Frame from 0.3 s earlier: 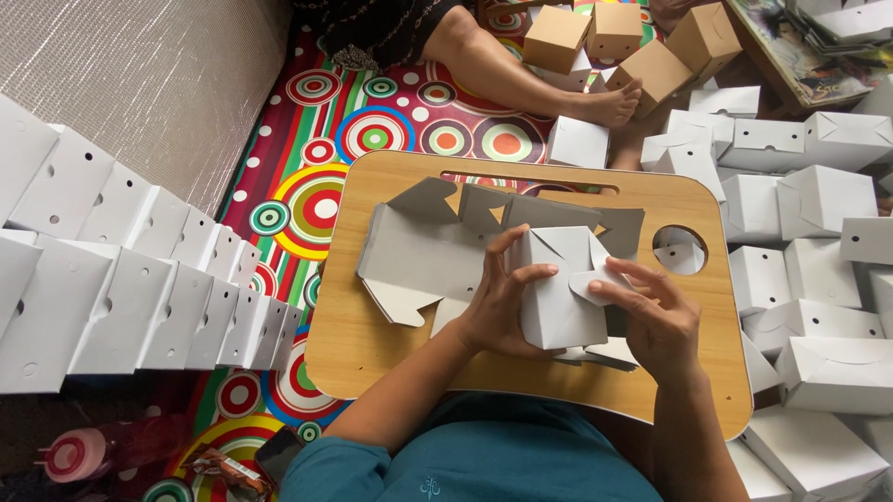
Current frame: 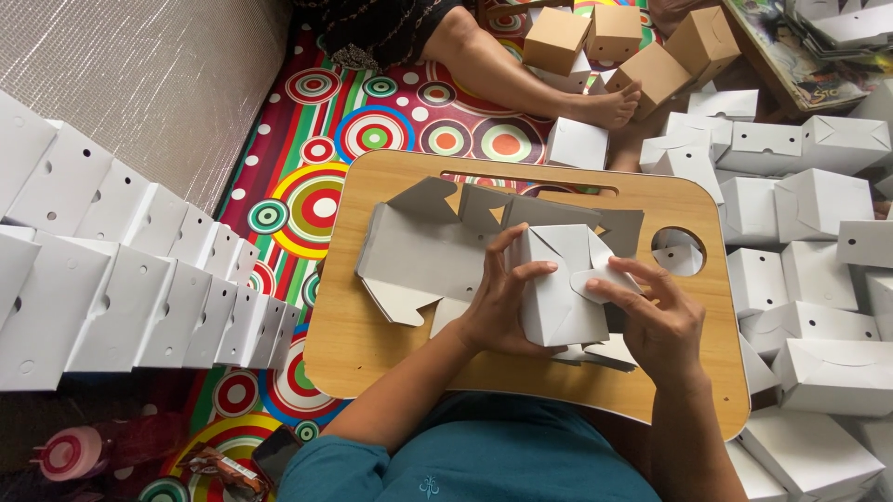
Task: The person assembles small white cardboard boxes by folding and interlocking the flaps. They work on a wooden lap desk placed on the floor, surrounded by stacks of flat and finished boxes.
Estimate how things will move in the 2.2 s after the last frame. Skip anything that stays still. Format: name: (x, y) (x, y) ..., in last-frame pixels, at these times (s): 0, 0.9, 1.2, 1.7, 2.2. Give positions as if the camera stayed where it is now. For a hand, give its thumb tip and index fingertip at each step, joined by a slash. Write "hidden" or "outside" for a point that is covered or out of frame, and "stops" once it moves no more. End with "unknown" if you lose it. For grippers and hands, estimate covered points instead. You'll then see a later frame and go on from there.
white cardboard box: (564, 284) (550, 273) stops
left hand: (567, 353)/(557, 267) (556, 330)/(528, 247) (550, 310)/(522, 237) (542, 304)/(523, 235) (537, 301)/(524, 234)
right hand: (641, 288)/(591, 285) (591, 317)/(590, 279) (591, 301)/(591, 269) stops

